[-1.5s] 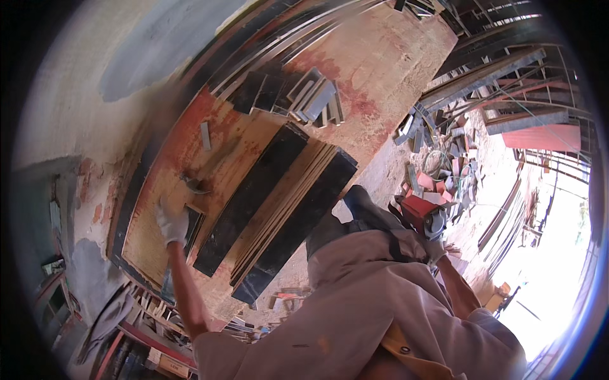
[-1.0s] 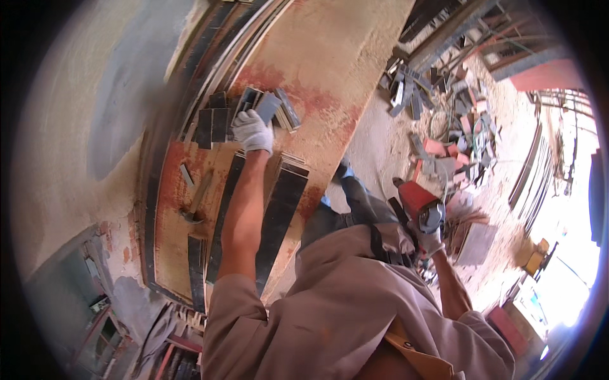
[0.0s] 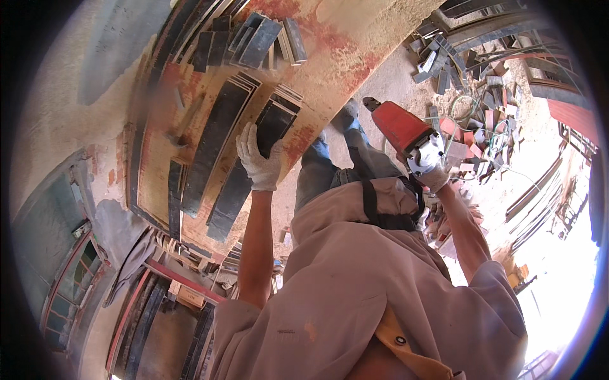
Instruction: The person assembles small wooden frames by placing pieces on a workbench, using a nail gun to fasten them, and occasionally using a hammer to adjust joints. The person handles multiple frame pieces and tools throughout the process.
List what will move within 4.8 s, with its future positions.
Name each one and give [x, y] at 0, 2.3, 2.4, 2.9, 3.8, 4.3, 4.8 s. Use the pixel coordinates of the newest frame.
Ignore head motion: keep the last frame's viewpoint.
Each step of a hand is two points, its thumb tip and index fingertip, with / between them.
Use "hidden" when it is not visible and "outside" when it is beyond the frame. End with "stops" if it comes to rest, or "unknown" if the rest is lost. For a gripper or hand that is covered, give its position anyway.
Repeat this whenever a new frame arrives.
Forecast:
red nail gun: [404, 131] [309, 162] [308, 162] [343, 151] [431, 168] [411, 176] [417, 213]
short black plywood block: [272, 128] [266, 137] [265, 137] [263, 138] [179, 174] [173, 179] [173, 179]
short black plywood block: [202, 51] [202, 51] [202, 51] [202, 51] [202, 51] [202, 51] [214, 44]
long black plywood strip: [241, 176] [241, 176] [241, 176] [242, 187] [175, 203] stops
left hand: [282, 140]/[254, 124] [278, 148]/[252, 135] [278, 147]/[252, 135] [279, 151]/[244, 135] [191, 187]/[171, 175] [181, 181]/[161, 165] [223, 54]/[204, 57]
right hand: [400, 162]/[401, 147] [327, 184]/[310, 153] [323, 185]/[308, 157] [356, 171]/[350, 149] [415, 193]/[417, 195] [396, 199]/[399, 191] [395, 225]/[400, 220]

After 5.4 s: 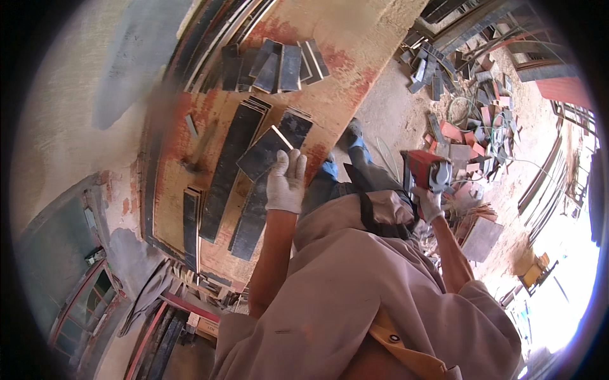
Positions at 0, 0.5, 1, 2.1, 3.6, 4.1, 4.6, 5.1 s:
red nail gun: [426, 170] [429, 156] [424, 149] [373, 149] [353, 149] [326, 169] [353, 151] [425, 143]
short black plywood block: [264, 153] [292, 151] [291, 140] [293, 135] [294, 132] [283, 151] [285, 151] [186, 216]
long black plywood strip: [263, 193] [263, 193] [263, 193] [263, 193] [263, 193] [263, 193] [265, 202] [185, 252]
left hand: [280, 154]/[281, 151] [298, 165]/[267, 148] [297, 156]/[267, 139] [301, 155]/[270, 138] [303, 150]/[275, 135] [294, 168]/[267, 155] [298, 164]/[263, 152] [196, 231]/[176, 222]
right hand: [414, 189]/[415, 197] [420, 175]/[421, 179] [418, 174]/[418, 160] [388, 155]/[373, 140] [362, 169]/[348, 144] [339, 183]/[321, 159] [374, 172]/[363, 148] [417, 170]/[417, 166]

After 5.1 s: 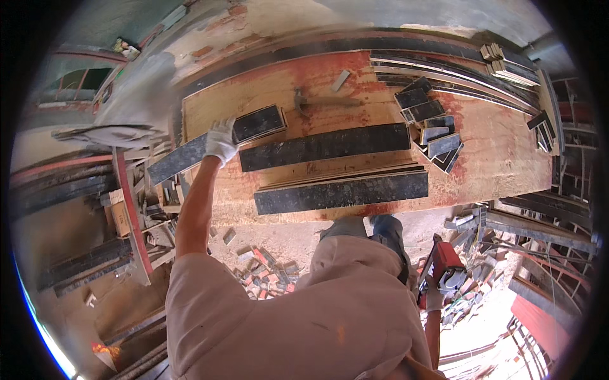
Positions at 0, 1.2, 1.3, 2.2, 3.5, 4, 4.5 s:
red nail gun: [446, 267] [414, 291] [408, 301] [442, 277] [431, 243] [427, 232] [420, 230]
short black plywood block: [257, 123] [269, 121] stops
short black plywood block: [443, 144] [449, 142] [450, 144] [416, 187] stops
long black plywood strip: [209, 144] [230, 136] stops
left hand: [238, 142]/[232, 115] [430, 152]/[434, 131] [429, 141]/[430, 134] [394, 196]/[399, 168] [392, 194]/[395, 168] stops
right hand: [425, 278]/[426, 275] [397, 294]/[398, 292] [390, 303]/[389, 300] [428, 282]/[421, 286] [431, 255]/[433, 241] [429, 245]/[428, 229] [420, 241]/[422, 226]

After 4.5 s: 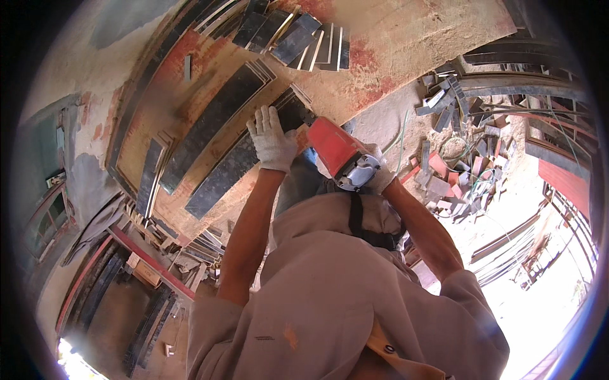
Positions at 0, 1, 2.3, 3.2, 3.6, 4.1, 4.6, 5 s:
red nail gun: [339, 151] [316, 161] [396, 197] [405, 219] [413, 177] [392, 163] [366, 157] [347, 155]
short black plywood block: [290, 115] [277, 125] [164, 144] [148, 157] stops
short black plywood block: [296, 39] [296, 39] [296, 39] [294, 63] [288, 118] [292, 117] stops
long black plywood strip: [239, 160] [239, 160] [146, 177] [143, 183] stops
left hand: [292, 131]/[271, 107] [281, 145]/[260, 123] [165, 168]/[146, 149] [293, 85]/[276, 61] [289, 132]/[270, 106] stops
right hand: [344, 164]/[341, 146] [323, 178]/[315, 151] [381, 220]/[383, 209] [385, 232]/[384, 231] [397, 192]/[402, 185] [382, 188]/[383, 170] [365, 186]/[364, 164] [354, 166]/[348, 146]

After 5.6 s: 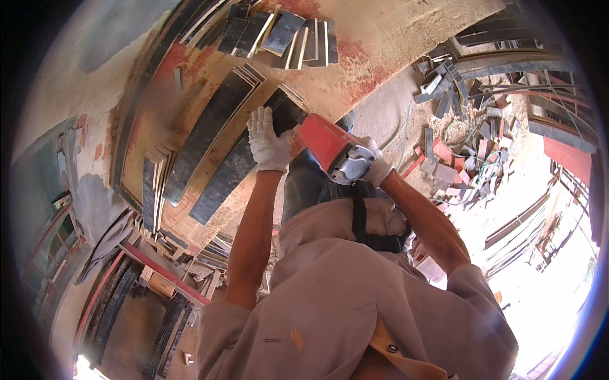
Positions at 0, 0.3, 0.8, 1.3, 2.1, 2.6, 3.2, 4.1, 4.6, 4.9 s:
red nail gun: [330, 146] [337, 150] [310, 156] [336, 153] [361, 139] [402, 148] [399, 171] [405, 219] [416, 171] [410, 160]
short black plywood block: [284, 114] [287, 114] [281, 114] [287, 110] [282, 112] [162, 165] [157, 167] [143, 178] stops
short black plywood block: [283, 33] [283, 33] [283, 33] [283, 33] [283, 33] [283, 33] [283, 33] [296, 32] [274, 115] [276, 111]
long black plywood strip: [236, 161] [236, 161] [236, 161] [236, 161] [235, 170] [154, 216] [147, 202] stops
left hand: [288, 129]/[268, 107] [290, 129]/[269, 105] [279, 136]/[261, 120] [283, 136]/[263, 115] [284, 141]/[255, 117] [171, 188]/[146, 176] [163, 181]/[144, 169] [294, 49]/[280, 29] [284, 133]/[260, 109] [281, 129]/[259, 108]
right hand: [337, 162]/[330, 140] [341, 172]/[336, 143] [319, 176]/[308, 147] [336, 177]/[330, 153] [360, 168]/[358, 153] [399, 170]/[400, 158] [384, 195]/[391, 187] [382, 231]/[382, 229] [399, 188]/[404, 181] [396, 185]/[396, 179]

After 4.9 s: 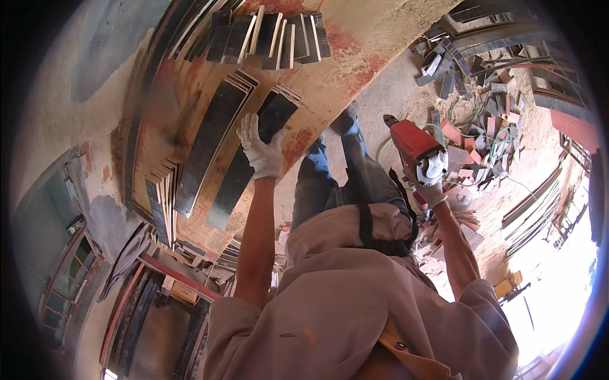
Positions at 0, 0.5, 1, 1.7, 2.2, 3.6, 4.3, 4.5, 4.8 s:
red nail gun: [417, 148] [401, 147] [390, 140] [335, 134] [327, 131] [316, 143] [412, 134] [405, 140] [411, 157]
short black plywood block: [274, 115] [273, 117] [274, 116] [274, 114] [275, 114] [273, 117] [186, 180] [152, 190] [160, 175]
long black plywood strip: [243, 164] [243, 164] [243, 164] [243, 164] [243, 164] [243, 164] [189, 211] [161, 219] [164, 202]
left hand: [281, 131]/[256, 114] [280, 134]/[255, 118] [280, 134]/[254, 115] [280, 134]/[256, 115] [281, 134]/[258, 115] [278, 143]/[251, 127] [195, 205]/[170, 196] [166, 213]/[143, 206] [169, 197]/[152, 186]
right hand: [405, 175]/[405, 168] [397, 175]/[397, 157] [387, 167]/[385, 148] [347, 148]/[337, 131] [345, 138]/[332, 126] [331, 159]/[319, 144] [406, 162]/[406, 160] [398, 167]/[398, 165] [397, 182]/[399, 177]

